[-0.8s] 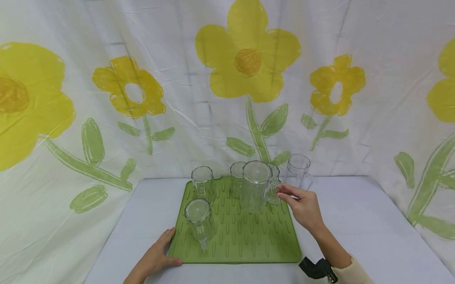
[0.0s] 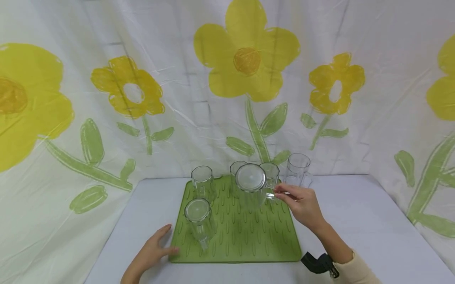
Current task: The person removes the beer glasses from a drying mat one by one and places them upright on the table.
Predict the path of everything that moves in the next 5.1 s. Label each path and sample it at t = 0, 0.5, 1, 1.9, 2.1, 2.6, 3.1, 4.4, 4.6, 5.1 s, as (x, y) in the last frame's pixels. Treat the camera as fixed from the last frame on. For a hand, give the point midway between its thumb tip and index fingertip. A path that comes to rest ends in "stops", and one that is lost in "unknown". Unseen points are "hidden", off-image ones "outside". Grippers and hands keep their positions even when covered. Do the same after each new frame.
clear glass beer mug: (251, 185) (250, 182) (248, 180) (244, 180) (243, 180) (240, 182) (238, 183) (237, 185) stops
left hand: (172, 237) (165, 219) (166, 199) (185, 185) (190, 183) (201, 179) (213, 168) (230, 174) stops
right hand: (273, 193) (273, 190) (273, 189) (269, 187) (269, 187) (266, 188) (264, 188) (261, 193) stops

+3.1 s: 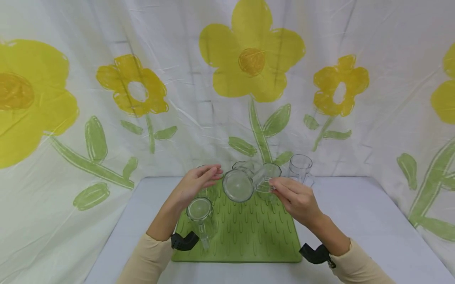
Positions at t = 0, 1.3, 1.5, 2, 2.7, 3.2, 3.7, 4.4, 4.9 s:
left hand: (216, 168) (233, 174) (232, 173) (233, 175) (233, 177) (231, 176) (230, 179) (231, 181) (230, 183)
right hand: (267, 188) (264, 193) (263, 194) (263, 194) (261, 193) (257, 193) (256, 198) (260, 194) (266, 189)

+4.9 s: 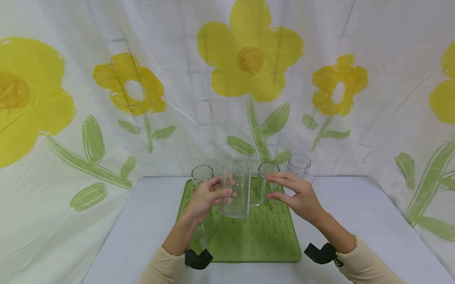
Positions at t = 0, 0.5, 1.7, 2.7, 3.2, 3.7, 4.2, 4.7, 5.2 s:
clear glass beer mug: (237, 188) (238, 191) (242, 197) (243, 199) (245, 199) (247, 196) (263, 178) (276, 162) (290, 151)
left hand: (229, 183) (230, 187) (235, 197) (236, 198) (237, 198) (236, 197) (224, 200) (201, 201) (184, 204)
right hand: (264, 189) (267, 185) (265, 188) (267, 192) (266, 191) (271, 188) (286, 175) (298, 165) (312, 156)

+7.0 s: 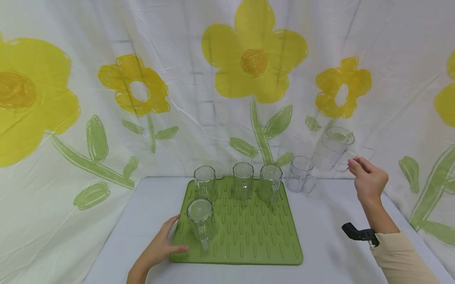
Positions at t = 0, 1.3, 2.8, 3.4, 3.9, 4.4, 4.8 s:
clear glass beer mug: (333, 149) (330, 166) (321, 175) stops
left hand: (181, 231) (180, 235) (178, 242) unknown
right hand: (348, 158) (344, 174) (332, 185) (334, 187) (326, 195) (293, 207) (266, 212)

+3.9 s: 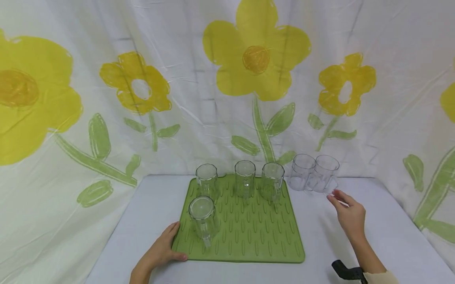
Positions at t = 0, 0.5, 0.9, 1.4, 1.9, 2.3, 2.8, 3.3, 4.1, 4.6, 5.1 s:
clear glass beer mug: (205, 219) (205, 219) (205, 219) (205, 219) (205, 219) (205, 219) (204, 219) (204, 217) (210, 215) (213, 215) (214, 215)
right hand: (329, 193) (295, 205) (268, 211) (233, 223) (213, 235) (204, 240) (200, 242) (202, 240) (219, 228) (223, 225) (228, 220)

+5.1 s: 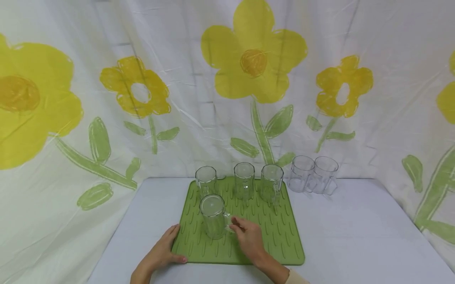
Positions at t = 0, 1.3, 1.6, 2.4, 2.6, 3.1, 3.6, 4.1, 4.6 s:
clear glass beer mug: (214, 217) (225, 215) (228, 213) (239, 205) (242, 204) stops
right hand: (227, 222) (240, 217) (243, 215) (257, 209) (259, 209) (261, 210) stops

